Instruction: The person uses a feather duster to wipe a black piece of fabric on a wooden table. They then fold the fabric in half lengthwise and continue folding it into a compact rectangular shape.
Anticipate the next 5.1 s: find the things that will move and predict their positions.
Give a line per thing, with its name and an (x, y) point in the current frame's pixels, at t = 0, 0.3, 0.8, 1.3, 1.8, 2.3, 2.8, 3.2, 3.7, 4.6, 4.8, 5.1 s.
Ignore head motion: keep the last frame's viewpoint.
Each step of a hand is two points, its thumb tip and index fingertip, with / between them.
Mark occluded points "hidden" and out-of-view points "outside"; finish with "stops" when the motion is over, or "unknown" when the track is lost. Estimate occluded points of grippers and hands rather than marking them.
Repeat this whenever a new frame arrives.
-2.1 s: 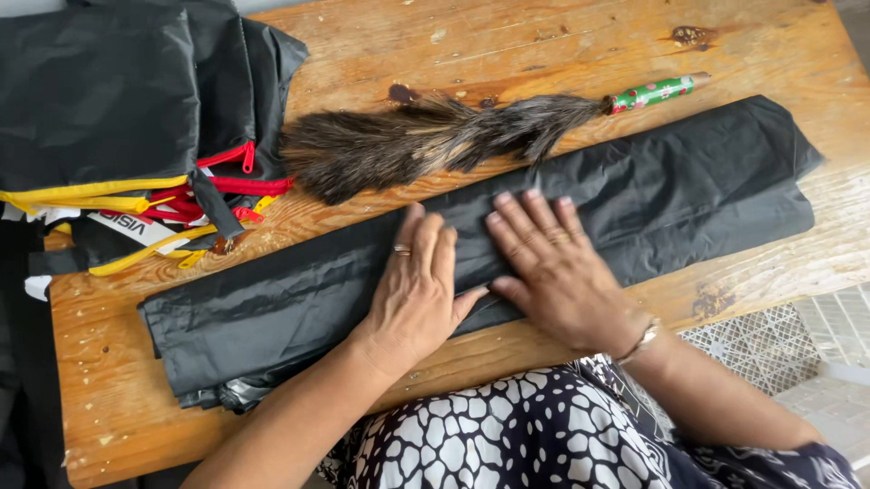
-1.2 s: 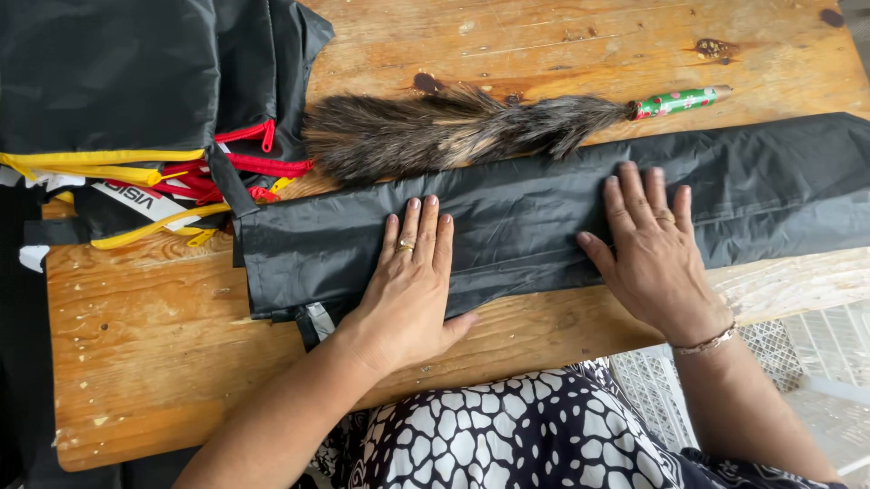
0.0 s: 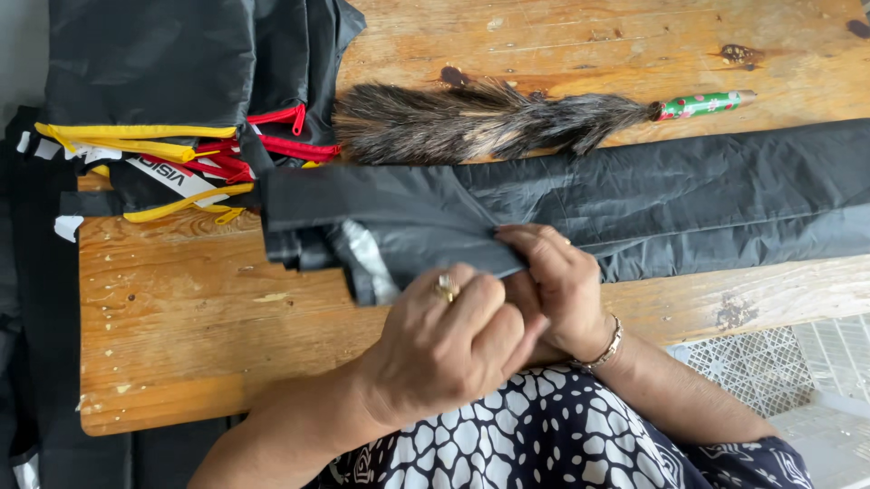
long black fabric sheet: (564, 213) (580, 205) (584, 224) (678, 218) (687, 219) (681, 221) (691, 215) (682, 217) (680, 210) (697, 215) (673, 218) (654, 218)
left hand: (547, 326)/(497, 340) (535, 289)/(472, 283) (487, 313)/(438, 251) (596, 310)/(545, 213) (532, 232)/(511, 157) (585, 261)/(567, 157) (569, 218)/(562, 149) (562, 219)/(571, 159) (512, 328)/(556, 218) (489, 285)/(542, 225) (474, 286)/(518, 244) (454, 299)/(501, 255)
right hand: (514, 261)/(498, 240) (546, 245)/(532, 226) (472, 324)/(468, 290) (493, 357)/(496, 331) (572, 317)/(570, 324) (581, 299)/(582, 287) (578, 333)/(732, 280) (573, 314)/(568, 286) (590, 302)/(582, 274) (579, 314)/(602, 257) (574, 316)/(576, 257) (542, 332)/(543, 270)

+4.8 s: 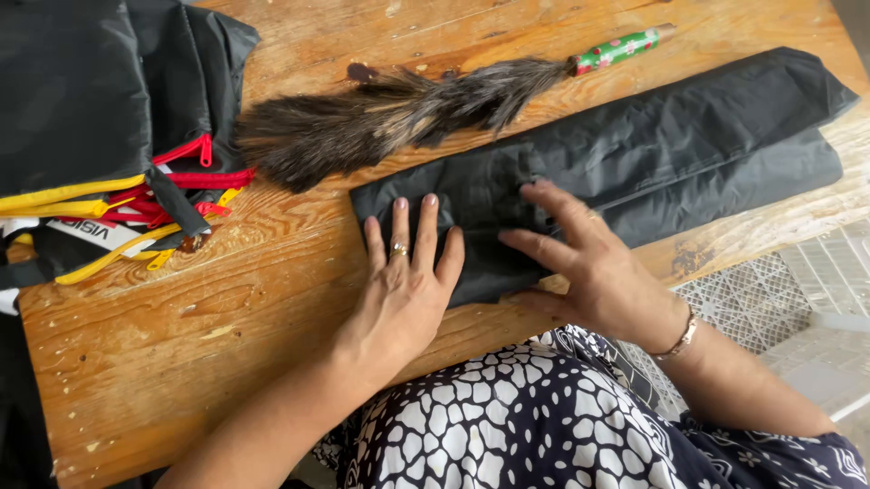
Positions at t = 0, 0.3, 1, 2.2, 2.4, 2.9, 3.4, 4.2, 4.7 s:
long black fabric sheet: (598, 177) (577, 180) (563, 185) (561, 187) (566, 183) (564, 184) (500, 193) (504, 190) (513, 181)
left hand: (421, 282)/(456, 231) (402, 299)/(437, 247) (413, 302)/(447, 249) (464, 154)/(452, 162) (462, 156)/(451, 154) (466, 164)/(452, 153) (436, 171)/(428, 164) (515, 213)/(476, 196) (523, 267)/(496, 219)
right hand: (517, 296)/(506, 236) (487, 318)/(474, 256) (486, 292)/(488, 286) (486, 279)/(491, 280) (493, 283)/(490, 277) (517, 284)/(492, 265) (446, 293)/(428, 279) (549, 222)/(542, 222) (522, 261)/(526, 234)

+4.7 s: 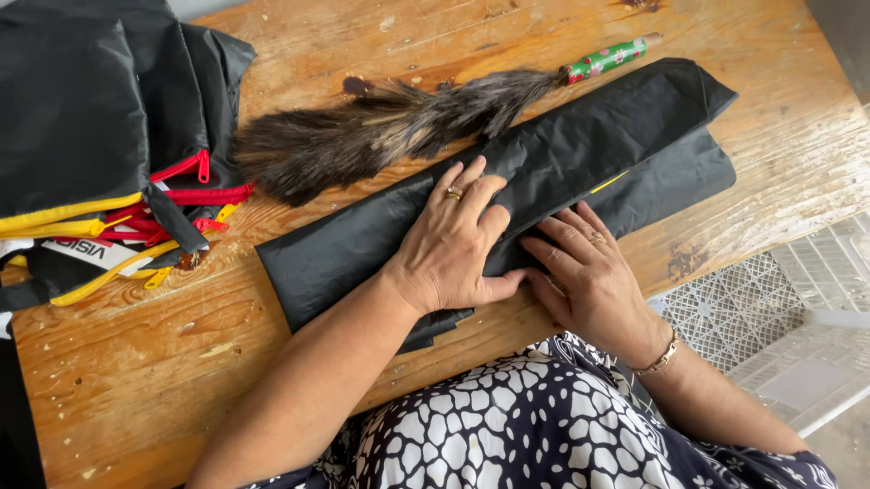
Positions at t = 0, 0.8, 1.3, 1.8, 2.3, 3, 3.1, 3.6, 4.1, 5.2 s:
long black fabric sheet: (510, 190) (517, 188) (517, 187) (528, 210) (513, 207) (489, 195) (489, 193) (474, 201) (480, 200) (412, 239)
left hand: (522, 274)/(494, 227) (508, 234)/(503, 233) (512, 248)/(510, 242) (516, 248)/(510, 246) (513, 254)/(511, 245) (487, 254)/(524, 219) (485, 245)/(529, 215) (483, 253)/(532, 214) (486, 256)/(533, 218) (385, 107)/(442, 109)
right hand: (521, 269)/(524, 242) (526, 286)/(522, 236) (530, 279)/(532, 240) (569, 252)/(590, 238) (564, 239)/(581, 220) (665, 173)/(643, 157) (669, 147)/(657, 145) (640, 137)/(698, 104) (665, 131)/(676, 132) (368, 316)/(383, 312)

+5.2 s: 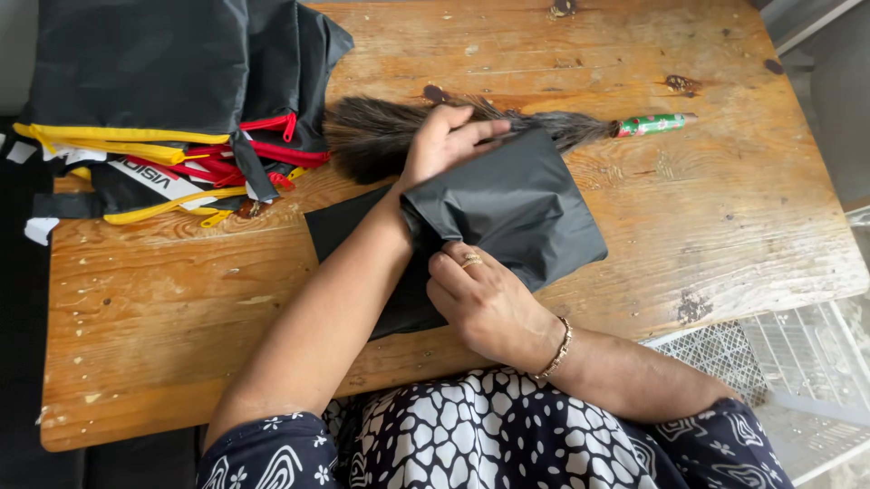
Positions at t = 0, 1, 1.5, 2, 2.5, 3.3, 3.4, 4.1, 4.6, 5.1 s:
long black fabric sheet: (469, 231) (458, 238) (467, 226) (463, 228) (461, 238) (483, 249) (484, 247) (473, 252) (473, 235) (456, 237)
left hand: (466, 113)/(508, 128) (445, 193)/(447, 182) (462, 103)/(459, 136) (447, 194)/(454, 167) (492, 155)/(491, 174) (484, 206)/(501, 203) (472, 206)/(488, 203) (533, 245)/(527, 242) (481, 320)/(489, 198) (500, 295)/(496, 205)
right hand: (432, 284)/(437, 288) (462, 228)/(465, 240) (434, 244)/(441, 259) (465, 270)/(462, 224) (542, 239)/(546, 178) (575, 202)/(597, 163) (590, 196)/(594, 169) (539, 212)/(557, 167) (572, 223)/(575, 235) (526, 261)/(516, 214)

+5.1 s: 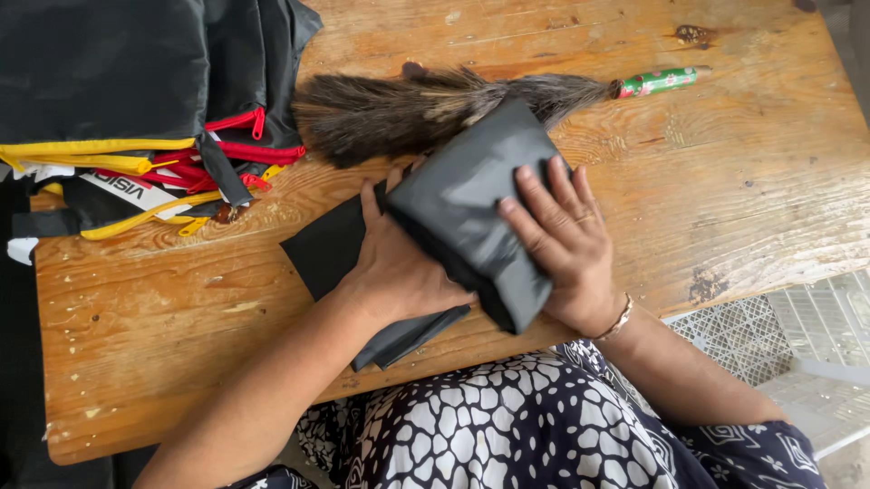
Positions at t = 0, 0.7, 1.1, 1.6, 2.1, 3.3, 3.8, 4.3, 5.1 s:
long black fabric sheet: (442, 231) (432, 238) (431, 240) (434, 234) (442, 235) (429, 231) (425, 219) (430, 221) (430, 242)
left hand: (495, 287)/(486, 191) (449, 304)/(418, 160) (449, 254)/(422, 168) (439, 241)/(419, 172) (390, 243)/(375, 136) (406, 165)/(363, 171) (470, 231)/(421, 152) (483, 248)/(421, 151) (470, 262)/(447, 171)
right hand: (515, 255)/(503, 204) (488, 262)/(469, 216) (495, 276)/(472, 229) (471, 273)/(447, 229) (488, 256)/(451, 218) (431, 289)/(396, 265) (489, 297)/(465, 259) (493, 102)/(478, 123) (511, 192)/(535, 194)

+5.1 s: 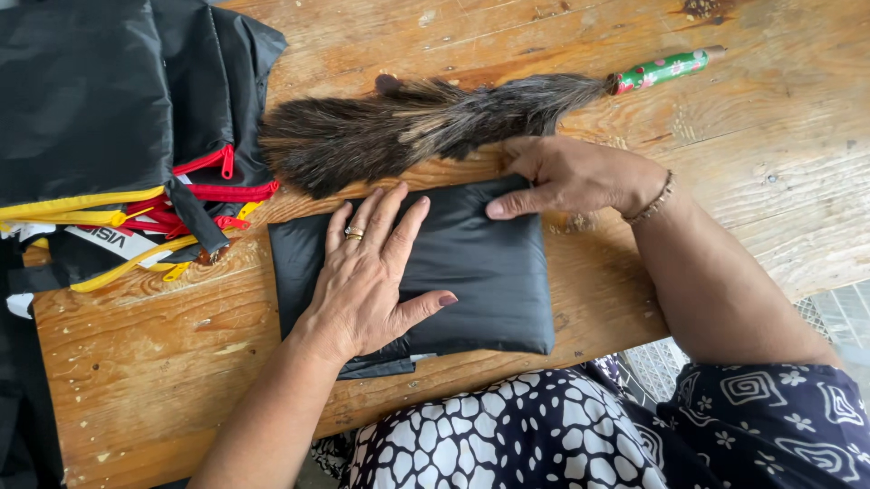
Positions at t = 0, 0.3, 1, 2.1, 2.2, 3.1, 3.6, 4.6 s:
long black fabric sheet: (412, 274) (413, 275) (408, 270) (407, 271) (406, 267) (403, 275) (408, 276) (421, 297)
left hand: (453, 297)/(424, 200) (456, 293)/(424, 200) (451, 277)/(407, 197) (468, 283)/(410, 197) (473, 290)/(410, 199) (476, 294)/(409, 208) (400, 203)/(379, 190) (361, 246)/(354, 242)
right hand: (496, 215)/(525, 211) (502, 220)/(549, 200) (512, 307)/(540, 234) (446, 260)/(456, 174) (469, 238)/(470, 165) (441, 265)/(452, 183) (441, 275)/(447, 192) (447, 332)/(419, 297)

